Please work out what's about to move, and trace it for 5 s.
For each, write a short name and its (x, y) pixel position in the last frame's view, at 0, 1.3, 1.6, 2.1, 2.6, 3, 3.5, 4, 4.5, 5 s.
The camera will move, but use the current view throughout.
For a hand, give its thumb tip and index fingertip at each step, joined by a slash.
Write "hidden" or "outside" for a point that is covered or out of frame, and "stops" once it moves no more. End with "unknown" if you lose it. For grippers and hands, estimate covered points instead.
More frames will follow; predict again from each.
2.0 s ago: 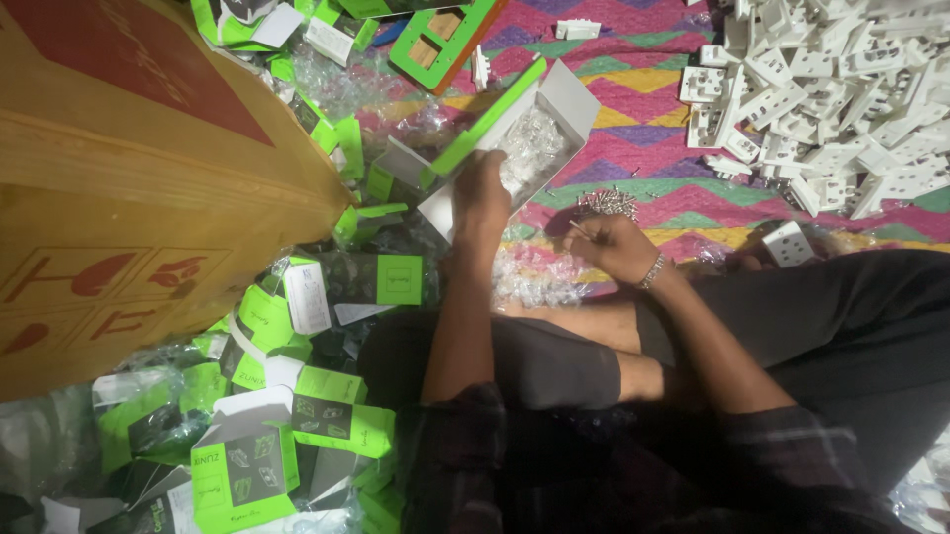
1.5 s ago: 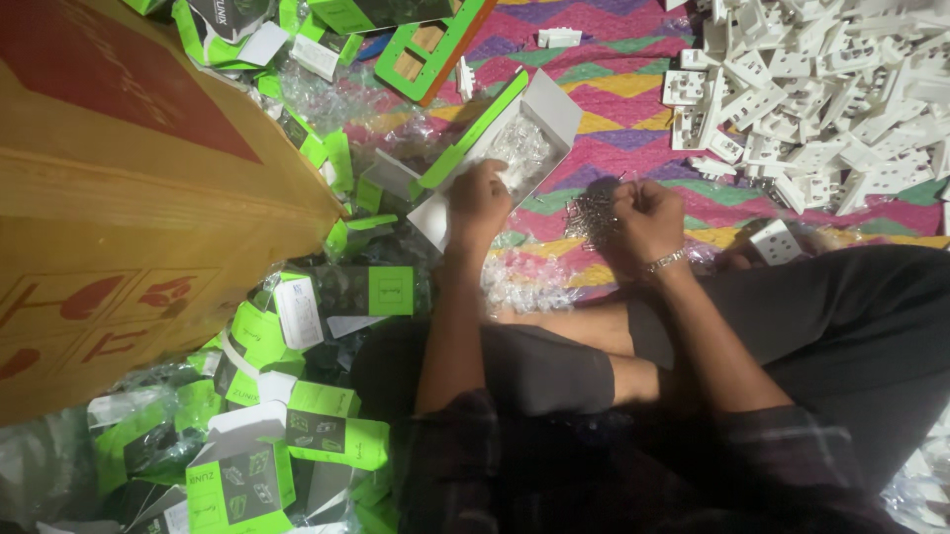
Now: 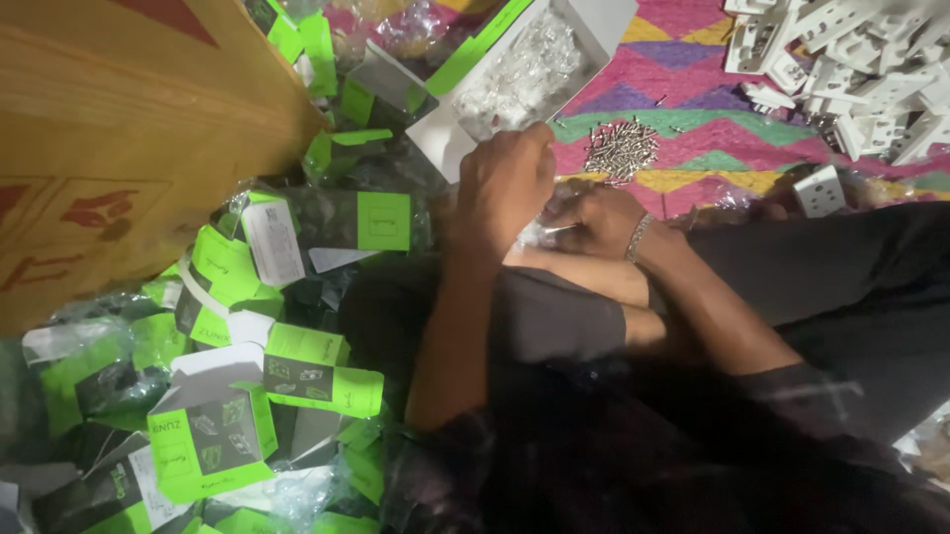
thin metal pin: (558, 228) (593, 159) (591, 160) (588, 162) (630, 139) (629, 138) (618, 141) (607, 143) (600, 149) (591, 152)
bunch of empty clear plastic wrappers: (537, 231) (537, 231) (537, 231) (537, 231) (537, 231) (537, 231) (521, 192) (271, 341) hidden hidden
left hand: (543, 149)/(544, 142) (560, 179)/(563, 166) (564, 182)/(571, 166) (571, 191)/(575, 177) (514, 174)/(514, 171) (536, 207)/(521, 168) (551, 209)/(553, 189) (267, 359)/(259, 333) (89, 421)/outside (568, 199)/(565, 131)
right hand: (563, 245)/(545, 228) (574, 184)/(574, 187) (573, 183)/(578, 186) (566, 196)/(569, 194) (619, 169)/(628, 159) (621, 149)/(632, 117) (611, 152)/(609, 139) (596, 157)/(593, 151) (590, 164)/(588, 153) (584, 162)/(586, 152)

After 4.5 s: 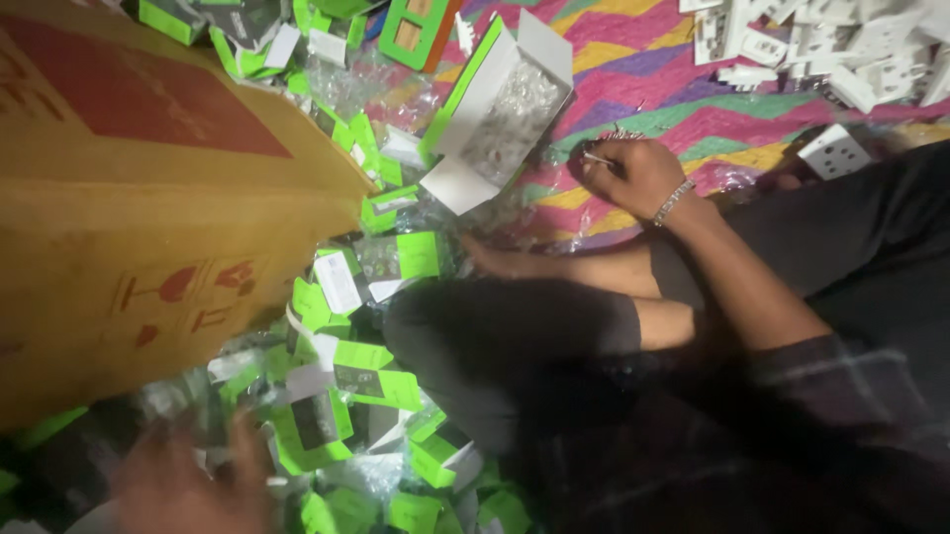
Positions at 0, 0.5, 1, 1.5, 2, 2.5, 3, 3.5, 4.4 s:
thin metal pin: (595, 159) (591, 163) (575, 164) (577, 162) (575, 164) (567, 187) (579, 180) (593, 171) (608, 136)
left hand: (231, 410)/(185, 407) (590, 208)/(571, 149) (579, 231)/(537, 185) (549, 239)/(542, 200) (325, 361)/(330, 341) (240, 425)/(204, 410) (496, 180)/(496, 161) (519, 132)/(504, 118) (505, 121)/(504, 124)
right hand: (587, 174)/(588, 164) (584, 173)/(587, 163) (571, 174)/(572, 160) (576, 173)/(576, 161) (570, 176)/(570, 163) (563, 195)/(558, 178) (534, 192)/(539, 187) (583, 182)/(569, 160) (603, 149)/(602, 126)

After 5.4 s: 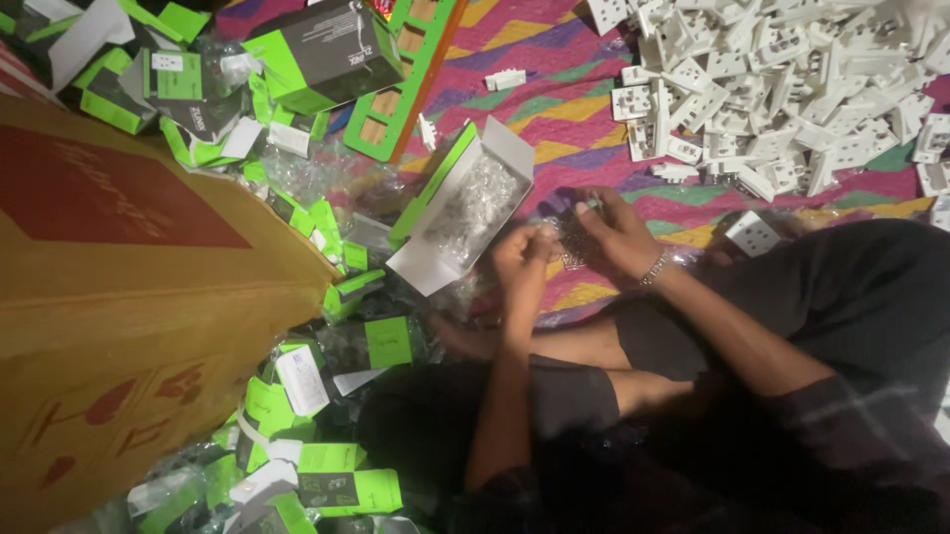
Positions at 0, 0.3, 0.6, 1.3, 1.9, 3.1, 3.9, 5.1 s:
thin metal pin: (564, 228) (563, 228) (570, 229) hidden hidden hidden (583, 205) (552, 225)
small clear screw packet: (548, 233) (554, 229) (564, 235) (569, 232) hidden hidden hidden hidden
left hand: (548, 230)/(552, 228) (550, 228)/(554, 224) (555, 234)/(559, 223) (581, 241)/(554, 219) (629, 284)/(634, 280) (499, 278)/(471, 261) (478, 203)/(479, 211) (535, 223)/(539, 220)
right hand: (578, 211)/(572, 216) (570, 238)/(555, 227) (572, 240)/(567, 243) (577, 234)/(572, 235) (615, 181)/(617, 195) (598, 186)/(595, 195) (570, 216)/(574, 228) (558, 231)/(540, 213)

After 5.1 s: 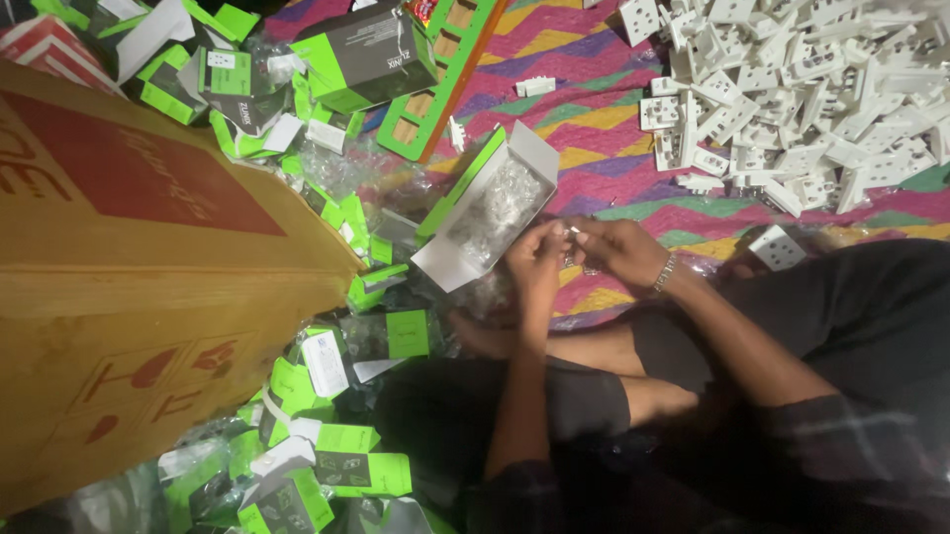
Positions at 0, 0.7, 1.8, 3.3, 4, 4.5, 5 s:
small clear screw packet: (566, 231) (574, 238) (575, 229) (568, 234) (561, 241) (565, 244) (586, 253)
left hand: (557, 228)/(562, 225) (570, 233)/(578, 227) (580, 236)/(579, 228) (576, 243)/(570, 222) (558, 242)/(562, 223) (566, 238)/(565, 231) (592, 247)/(594, 245)
right hand: (581, 236)/(563, 219) (580, 241)/(562, 221) (581, 228)/(565, 232) (607, 197)/(609, 218) (618, 188)/(619, 203) (582, 240)/(576, 228) (640, 172)/(637, 171)

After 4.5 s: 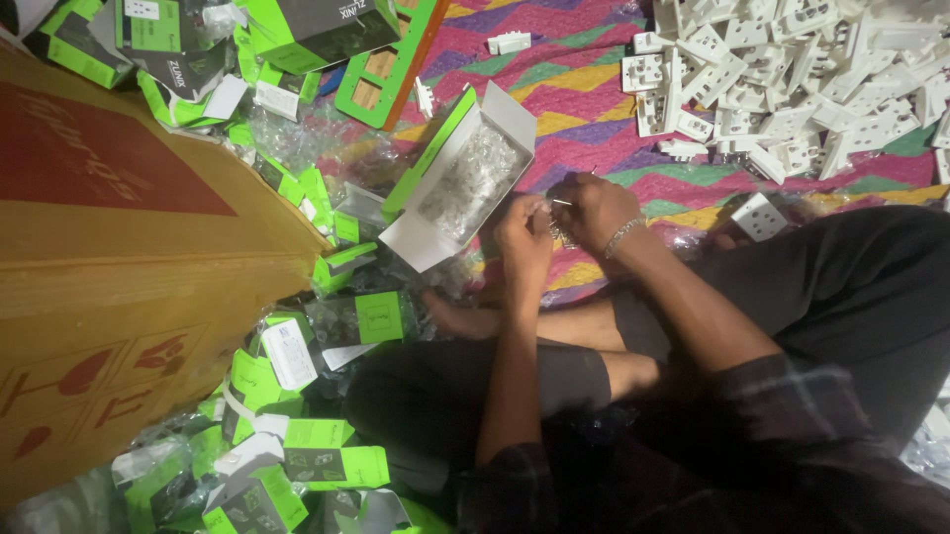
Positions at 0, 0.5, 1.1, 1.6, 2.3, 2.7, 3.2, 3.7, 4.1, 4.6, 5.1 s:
thin metal pin: (561, 202) hidden hidden (591, 224) (584, 247) hidden hidden hidden hidden hidden hidden
small clear screw packet: (542, 215) (564, 224) (559, 231) hidden hidden hidden hidden hidden hidden hidden hidden
small clear screw packet: hidden hidden hidden hidden (488, 194) (571, 228) (575, 217) (547, 209) (562, 213) (566, 217) (579, 217)
left hand: (542, 208)/(541, 201) (569, 217)/(572, 216) (542, 225)/(542, 204) (480, 184)/(478, 176) (489, 202)/(489, 199) (562, 233)/(565, 227) (579, 228)/(580, 216) (549, 211)/(554, 209) (561, 216)/(569, 216) (568, 221)/(575, 216) (571, 224)/(581, 209)
right hand: (559, 210)/(553, 198) (619, 136)/(616, 135) (573, 233)/(574, 236) (594, 237)/(607, 224) (581, 267)/(569, 244) (581, 223)/(574, 221) (587, 219)/(583, 224) (578, 225)/(566, 200) (578, 224)/(561, 215) (574, 226)/(555, 222) (575, 223)/(565, 211)

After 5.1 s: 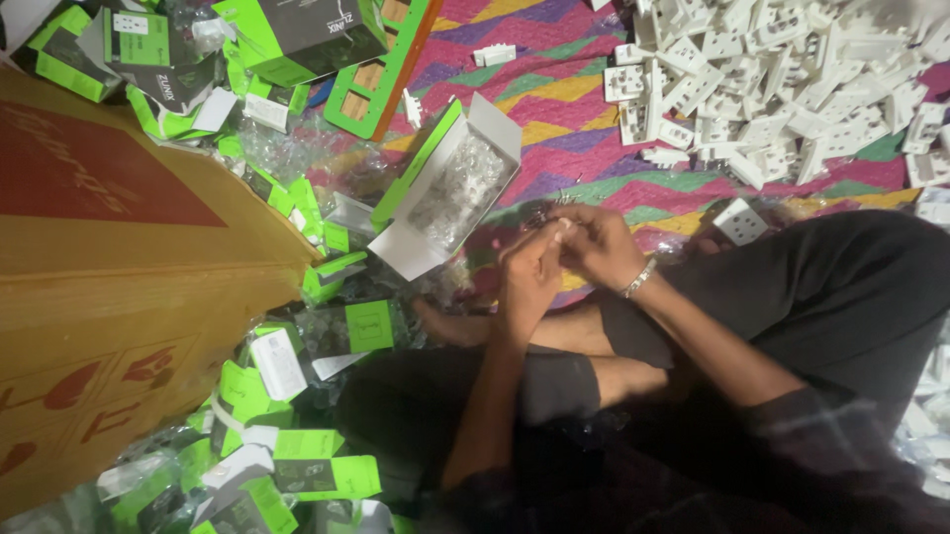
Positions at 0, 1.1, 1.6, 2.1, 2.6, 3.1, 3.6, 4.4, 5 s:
left hand: (557, 232)/(567, 217) (552, 226)/(561, 240) (570, 267)/(571, 263) (538, 228)/(533, 205) (536, 222)/(533, 222) (469, 194)/(460, 178) (460, 193)/(459, 197) (527, 232)/(526, 231) (531, 215)/(530, 225)
right hand: (562, 230)/(553, 218) (554, 218)/(554, 234) (631, 140)/(620, 153) (607, 165)/(601, 186) (590, 172)/(588, 179) (538, 255)/(536, 243) (535, 256)/(526, 240) (547, 224)/(534, 218) (546, 220)/(539, 215)

